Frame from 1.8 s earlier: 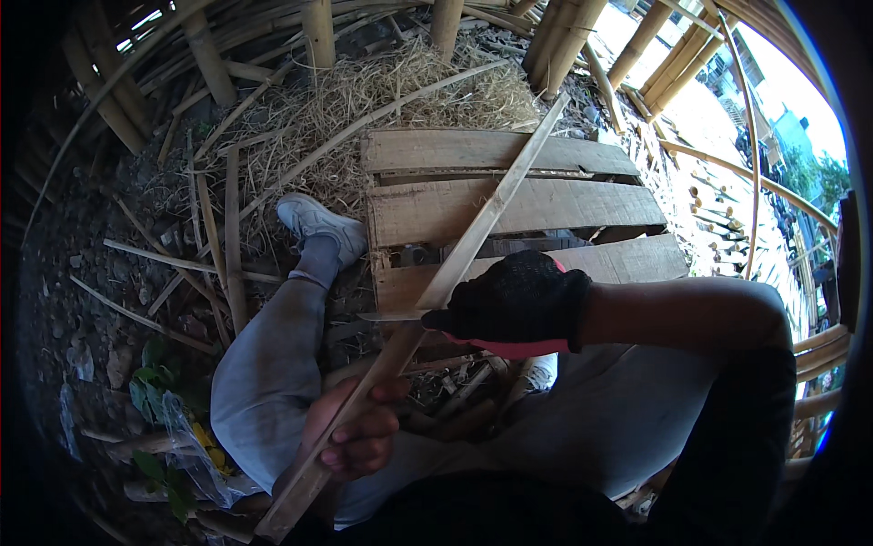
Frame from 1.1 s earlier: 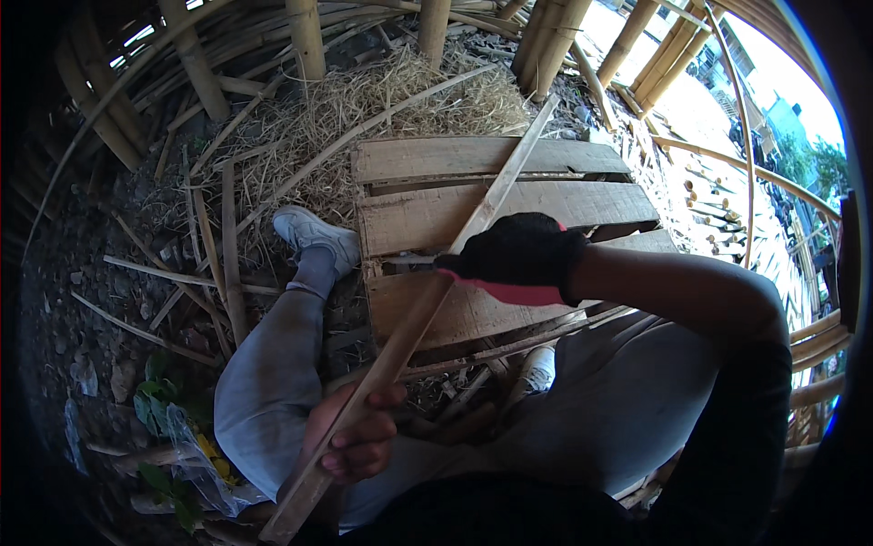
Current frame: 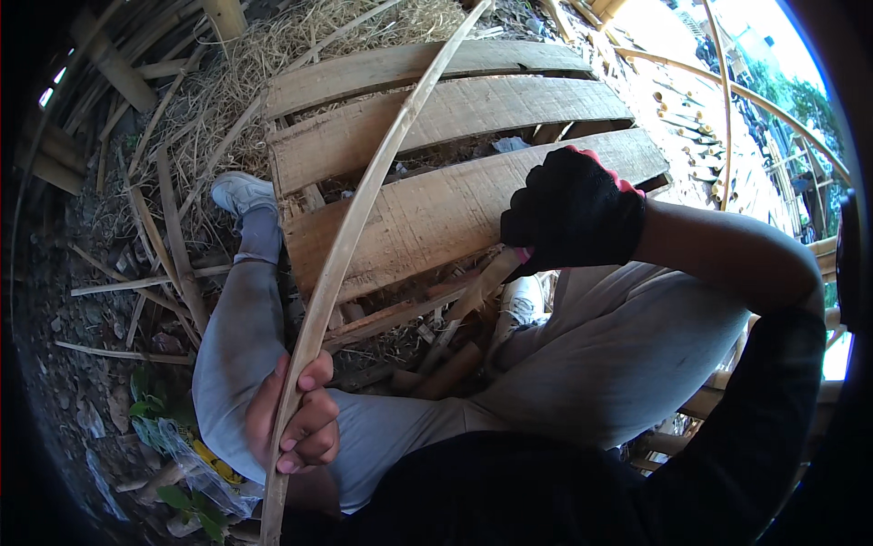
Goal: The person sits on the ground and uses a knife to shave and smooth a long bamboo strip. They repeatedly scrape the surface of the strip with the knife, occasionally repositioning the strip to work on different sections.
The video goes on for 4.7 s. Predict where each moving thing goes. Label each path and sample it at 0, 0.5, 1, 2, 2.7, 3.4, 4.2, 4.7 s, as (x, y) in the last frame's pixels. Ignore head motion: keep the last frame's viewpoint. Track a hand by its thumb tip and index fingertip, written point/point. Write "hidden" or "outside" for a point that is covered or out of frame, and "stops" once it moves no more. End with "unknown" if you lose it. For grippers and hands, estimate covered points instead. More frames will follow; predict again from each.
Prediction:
long flat bamboo strip: (359, 212) (354, 193) (360, 197) (364, 225) (374, 227) (361, 238) (365, 227) (361, 199)
pink-handled knife: (496, 273) (497, 245) (491, 285) (349, 210) (375, 188) (351, 198) (355, 193) (351, 110)
left hand: (281, 350)/(300, 380) (278, 343)/(300, 373) (287, 333)/(309, 363) (311, 341)/(362, 359) (262, 290)/(304, 316) (268, 263)/(261, 253) (266, 299)/(295, 330) (302, 313)/(345, 307)
right hand: (527, 258)/(533, 240) (533, 232)/(534, 218) (522, 284)/(533, 257) (394, 197)/(387, 188) (386, 194)/(390, 178) (377, 205)/(380, 186) (378, 199)/(382, 186) (374, 127)/(381, 116)

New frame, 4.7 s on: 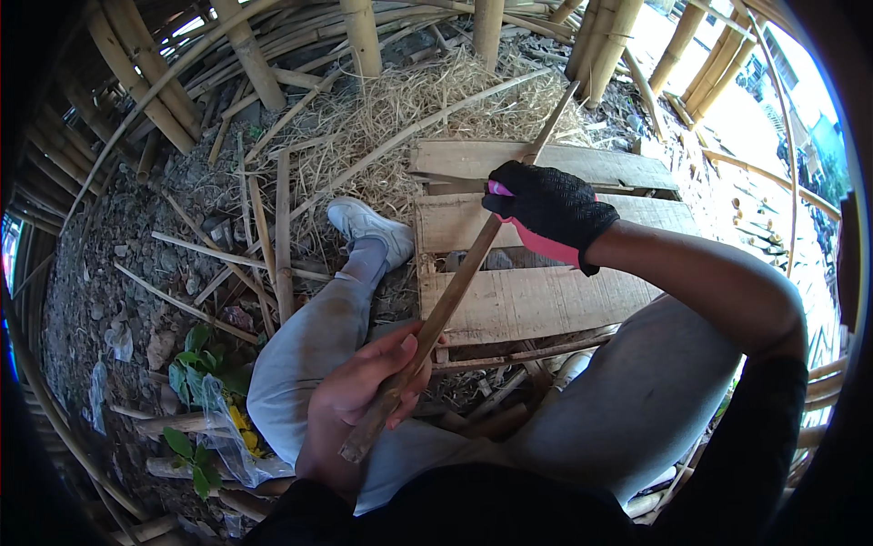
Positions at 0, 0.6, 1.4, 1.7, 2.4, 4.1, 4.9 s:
long flat bamboo strip: (475, 259) (467, 255) (463, 259) (458, 258) (459, 264) (465, 267) (456, 277)
pink-handled knife: (477, 186) (441, 277) (445, 277) (442, 279) (452, 280) (499, 190) (440, 283)
left hand: (410, 333)/(440, 338) (405, 334)/(420, 351) (401, 347)/(410, 362) (392, 348)/(400, 361) (390, 352)/(398, 363) (403, 348)/(406, 371) (408, 359)/(411, 372)
right hand: (494, 205)/(499, 196) (458, 305)/(450, 297) (474, 287)/(492, 272) (469, 293)/(480, 282) (476, 286)/(491, 269) (517, 211)/(527, 213) (473, 255)/(488, 251)

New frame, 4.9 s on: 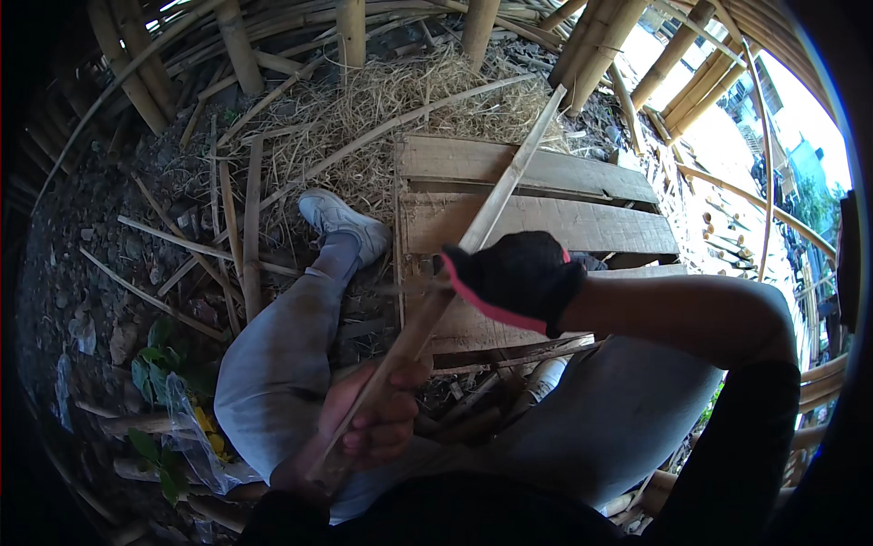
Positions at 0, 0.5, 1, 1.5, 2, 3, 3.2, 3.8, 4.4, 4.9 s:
long flat bamboo strip: (445, 280) (458, 273) (424, 333) (450, 275) (441, 257) (468, 251) (465, 252) (461, 240) (443, 240) (445, 231)
pink-handled knife: (423, 285) (488, 190) (414, 288) (430, 275) (434, 230) (460, 194) (454, 210) (436, 166) (398, 196) (424, 164)
left hand: (392, 366)/(396, 380) (391, 369)/(394, 384) (380, 354)/(403, 387) (399, 356)/(429, 384) (377, 350)/(412, 375) (378, 361)/(393, 393) (378, 356)/(394, 387) (363, 349)/(379, 379) (357, 321)/(376, 334) unknown
right hand: (460, 257)/(473, 254) (498, 194)/(519, 227) (433, 319)/(452, 272) (468, 270)/(467, 259) (462, 256)/(463, 244) (482, 199)/(511, 238) (470, 210)/(507, 250) (465, 199)/(472, 200) (446, 224)/(420, 215) (465, 195)/(446, 183)

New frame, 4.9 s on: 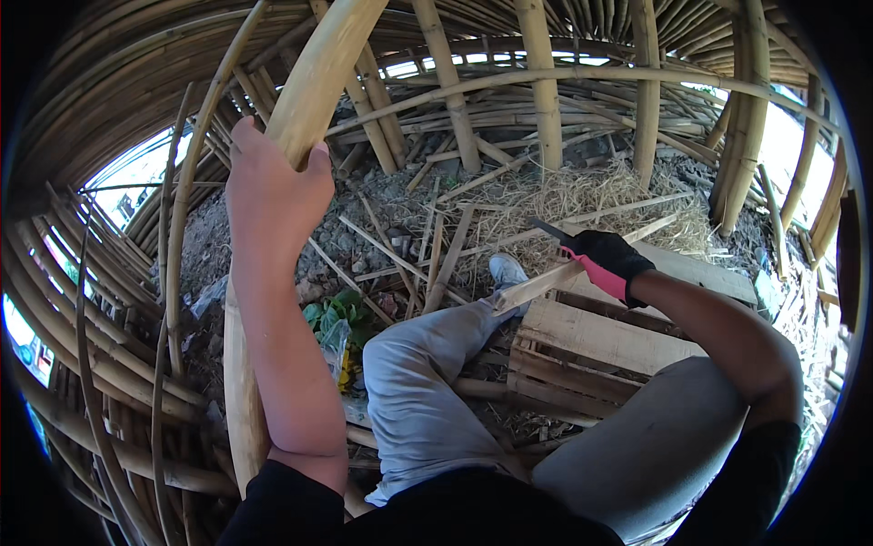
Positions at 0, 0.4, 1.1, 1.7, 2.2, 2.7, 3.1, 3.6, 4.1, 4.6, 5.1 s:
long flat bamboo strip: (562, 274) (535, 245) (557, 280) (559, 316) (587, 284) (586, 338) (629, 355) (665, 373) (626, 354) (573, 370) (565, 381)
pink-handled knife: (557, 232) (533, 214) (547, 242) (541, 277) (565, 225) (589, 262) (650, 281) (682, 313) (648, 400) hidden hidden
left hand: (318, 136)/(275, 132) (264, 195)/(272, 210) (245, 242)/(252, 241) (256, 228)/(226, 174) (447, 354)/(482, 267) (501, 423)/(503, 375) (649, 341)/(617, 360) (672, 372)/(679, 403) (594, 373)/(602, 401) (533, 367)/(552, 400) (548, 371)/(567, 399)
right hand: (575, 252)/(569, 248) (547, 232)/(545, 228) (569, 270)/(556, 260) (568, 296)/(546, 287) (610, 270)/(594, 248) (623, 299)/(612, 282) (657, 321)/(640, 292) (673, 330)/(663, 318) (681, 323)/(671, 305) (584, 448)/(594, 439) (565, 429)/(574, 430)

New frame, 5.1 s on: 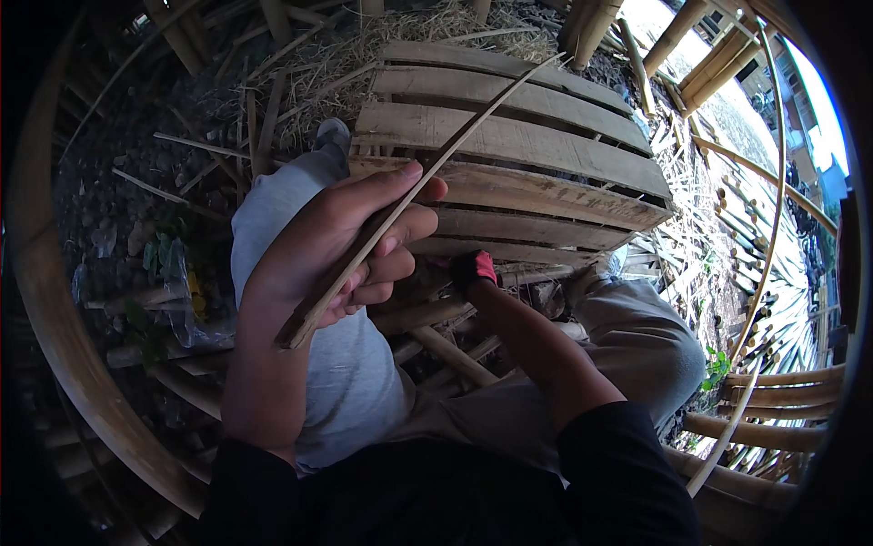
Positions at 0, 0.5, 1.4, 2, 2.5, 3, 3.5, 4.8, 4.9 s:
long flat bamboo strip: (430, 172) (499, 165) (459, 169) (465, 144) (485, 175) (477, 179) (481, 186) (448, 179) (445, 180)
pink-handled knife: hidden hidden hidden (513, 250) (507, 251) (479, 302) (499, 289) (452, 171) (420, 198)
left hand: (400, 162)/(440, 197) (433, 237)/(455, 263) (444, 176)/(463, 202) (447, 185)/(459, 200) (443, 249)/(474, 231) (424, 258)/(457, 247) (437, 265)/(459, 255) (391, 240)/(404, 271) (391, 244)/(401, 274)
right hand: (451, 267)/(461, 266) (443, 260)/(448, 260) (468, 270)/(472, 267) (542, 236)/(541, 225) (501, 142)/(482, 143) (524, 172)/(493, 177) (561, 192)/(529, 185) (474, 195)/(467, 187) (457, 220)/(454, 208)

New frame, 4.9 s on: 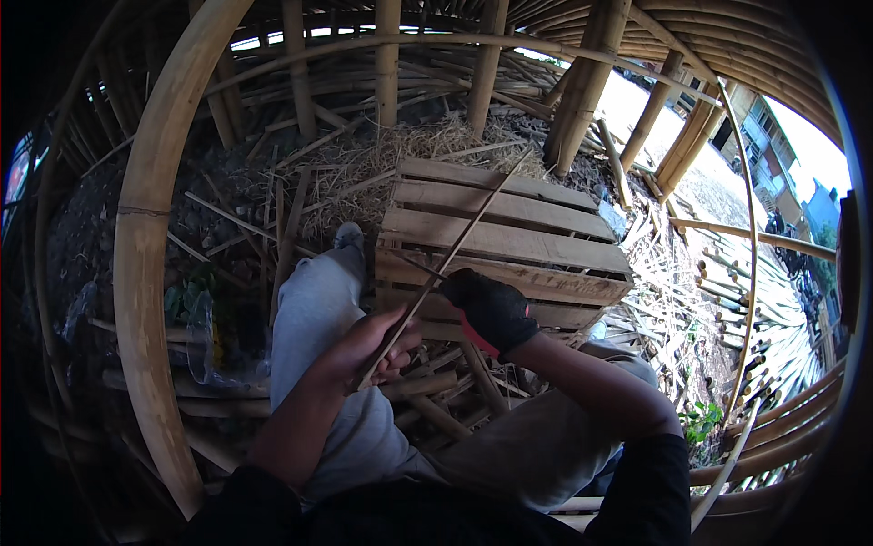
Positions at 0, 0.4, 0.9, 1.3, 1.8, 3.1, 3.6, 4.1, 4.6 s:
long flat bamboo strip: (445, 263) (438, 267) (440, 272) (439, 270) (454, 274) (491, 252) (508, 243) (483, 259) (485, 269)
pink-handled knife: (430, 272) (432, 270) (434, 283) (465, 233) (464, 252) hidden hidden hidden hidden
left hand: (406, 307)/(413, 327) (400, 311)/(404, 326) (399, 314)/(404, 332) (400, 313)/(405, 334) (398, 312)/(404, 336) (384, 318)/(400, 327) (378, 319)/(393, 332) (391, 328)/(400, 340) (405, 335)/(406, 347)
right hand: (453, 296)/(450, 288) (455, 283)/(445, 275) (471, 278)/(453, 270) (478, 257)/(469, 249) (484, 258)/(483, 251) (443, 290)/(446, 269) (465, 254)/(468, 264) (477, 246)/(483, 270) (507, 231)/(513, 264)

